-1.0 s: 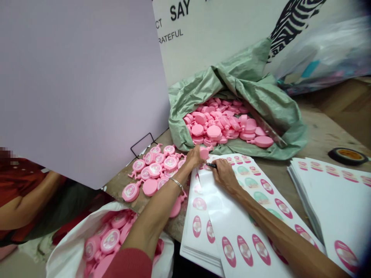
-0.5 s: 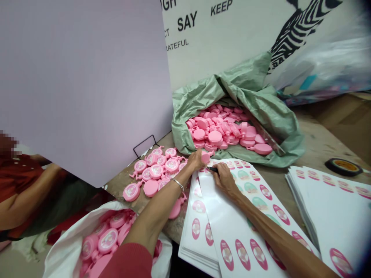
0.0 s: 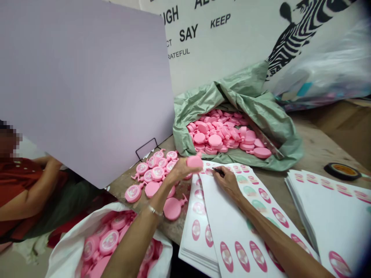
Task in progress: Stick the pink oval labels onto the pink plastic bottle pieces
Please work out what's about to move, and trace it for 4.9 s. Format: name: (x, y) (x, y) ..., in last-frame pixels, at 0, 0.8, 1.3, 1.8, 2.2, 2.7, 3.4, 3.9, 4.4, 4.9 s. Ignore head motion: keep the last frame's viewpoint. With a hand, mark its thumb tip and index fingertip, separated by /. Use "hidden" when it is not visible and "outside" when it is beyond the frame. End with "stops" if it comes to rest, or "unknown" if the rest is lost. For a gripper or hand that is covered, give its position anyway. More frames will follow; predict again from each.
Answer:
pink plastic bottle piece: (194, 163) (229, 225) (227, 226) (221, 216) (219, 216) (218, 214) (214, 196) stops
black craft knife: (218, 171) (216, 168) (215, 166) (215, 165) (213, 168) (222, 166) (240, 173) stops
white sheet of oval labels: (246, 222) (246, 223) (244, 221) (238, 219) (237, 219) (237, 218) (237, 213) stops
left hand: (203, 171)/(199, 168) (244, 206)/(230, 183) (245, 206)/(229, 186) (236, 200)/(219, 181) (234, 202)/(219, 178) (236, 202)/(219, 182) (204, 163)/(197, 160) (205, 167)/(196, 161) stops

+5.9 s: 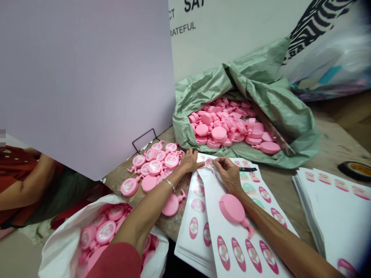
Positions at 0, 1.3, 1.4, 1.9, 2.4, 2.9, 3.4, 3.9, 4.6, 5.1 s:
pink plastic bottle piece: (232, 208) (232, 208) (232, 208) (232, 208) (256, 235) (294, 244) hidden hidden hidden (243, 258)
white sheet of oval labels: (248, 216) (245, 219) (245, 218) (240, 223) stops
pink oval label: (209, 163) (207, 162) (208, 160) (229, 167) (237, 188) (247, 180) (243, 197) (230, 187) (229, 201) (222, 214)
left hand: (206, 162)/(198, 156) (218, 195)/(212, 178) (219, 196)/(213, 178) (206, 182)/(207, 179) (240, 216)/(224, 197) (233, 201)/(231, 196) (238, 218)/(235, 199) (232, 213)/(220, 209) (220, 209)/(221, 195) (204, 188)/(225, 196)
right hand: (214, 162)/(215, 162) (205, 157)/(210, 160) (206, 155)/(212, 157) (233, 168)/(235, 167) (245, 191)/(246, 188) (256, 187)/(258, 184) (251, 202)/(253, 197) (237, 192)/(240, 187) (235, 205)/(238, 200) (230, 218)/(231, 211)

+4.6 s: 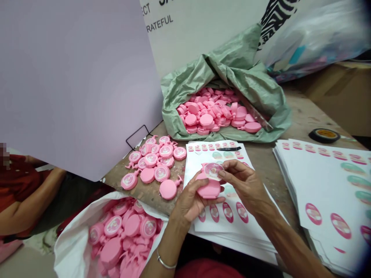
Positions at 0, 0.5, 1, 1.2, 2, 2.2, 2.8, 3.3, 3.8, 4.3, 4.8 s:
pink plastic bottle piece: (208, 186) (207, 185) (206, 184) (205, 184) (204, 183) (204, 183) (203, 182) (202, 182) (202, 182) (207, 188) (191, 179)
black craft knife: (229, 148) (229, 148) (229, 148) (229, 148) (229, 148) (229, 148) (229, 148) (229, 148) (229, 148) (229, 148) (225, 141)
pink oval label: (214, 171) (209, 182) (208, 184) (207, 184) (206, 184) (206, 184) (205, 184) (204, 184) (203, 184) (208, 192) (193, 181)
left hand: (209, 180)/(210, 170) (194, 167)/(214, 171) (193, 168)/(212, 169) (192, 167)/(212, 169) (191, 167)/(211, 168) (191, 166)/(210, 168) (193, 166)/(209, 167) (210, 187)/(209, 173) (209, 184)/(212, 177) (203, 174)/(211, 173) (191, 169)/(196, 174)
right hand: (219, 173)/(222, 170) (215, 183)/(217, 180) (214, 184)/(216, 181) (213, 184)/(215, 181) (211, 184)/(213, 181) (210, 184)/(213, 181) (210, 183)/(213, 181) (211, 182)/(213, 181) (224, 169)/(237, 142) (202, 176)/(203, 182) (221, 146)/(219, 145)

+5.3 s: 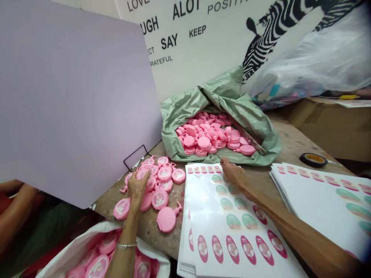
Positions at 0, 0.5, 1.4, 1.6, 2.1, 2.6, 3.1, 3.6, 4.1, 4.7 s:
black craft knife: (223, 163) (222, 167) (221, 175) (221, 175) (221, 175) (221, 175) (221, 175) (221, 175) (216, 178) (225, 174)
bunch of pink bottle pieces: (148, 203) (148, 203) (135, 224) (96, 277) hidden hidden hidden hidden hidden hidden
bunch of pink bottle pieces: (159, 171) (159, 171) (159, 171) (159, 171) (157, 177) (137, 204) outside hidden hidden hidden
left hand: (149, 170)/(143, 172) (183, 213)/(172, 197) unknown
right hand: (222, 164)/(220, 163) (201, 144)/(209, 138) (156, 255)/(150, 215) outside/(121, 259) (168, 186)/(171, 165) (139, 205)/(147, 184) outside (141, 247)/(139, 245) (220, 179)/(211, 174) (224, 176)/(222, 173)

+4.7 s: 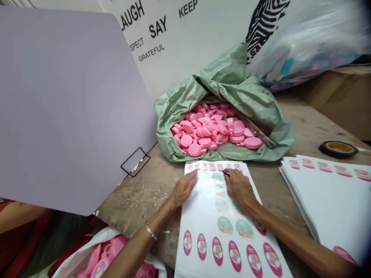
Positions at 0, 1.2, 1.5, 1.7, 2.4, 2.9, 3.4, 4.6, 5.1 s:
black craft knife: (227, 173) (230, 175) (230, 175) (231, 176) (216, 155) (213, 149) (249, 205) (365, 242) (272, 229)
white sheet of oval labels: (225, 214) (226, 218) (226, 218) (226, 218) (226, 218) (226, 218) (226, 218) (273, 223) outside
pink plastic bottle piece: (195, 150) (195, 150) (195, 150) (195, 150) (195, 150) (199, 152) (184, 196) (211, 190) (188, 196)
pink plastic bottle piece: hidden hidden hidden hidden hidden (206, 145) (220, 170) stops
left hand: (197, 180)/(198, 169) (212, 196)/(207, 175) (209, 195)/(203, 173) (205, 198)/(203, 176) (212, 188)/(205, 170) (204, 178)/(202, 168) (188, 192)/(189, 186) (215, 187)/(216, 181) (192, 187)/(194, 186)
right hand: (226, 174)/(223, 172) (232, 178)/(229, 175) (232, 178)/(230, 175) (232, 178)/(230, 176) (212, 156)/(213, 153) (201, 152)/(212, 157) (238, 207)/(246, 201) (327, 226)/(336, 237) unknown

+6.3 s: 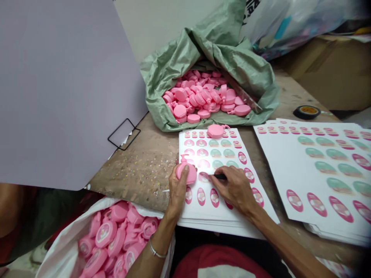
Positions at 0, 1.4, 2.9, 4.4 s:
black craft knife: (219, 177) (219, 171) (234, 126) (168, 148)
pink plastic bottle piece: (186, 173) (198, 173) (171, 164) (159, 153)
pink plastic bottle piece: (216, 131) (216, 131) (218, 129) (191, 176)
pink oval label: (204, 177) (199, 173) (172, 165) (160, 153)
left hand: (189, 166)/(188, 164) (182, 160)/(199, 159) (173, 159)/(175, 161) (147, 154)/(153, 151)
right hand: (212, 174)/(218, 176) (210, 172)/(207, 169) (215, 136)/(228, 127) (161, 161)/(161, 146)

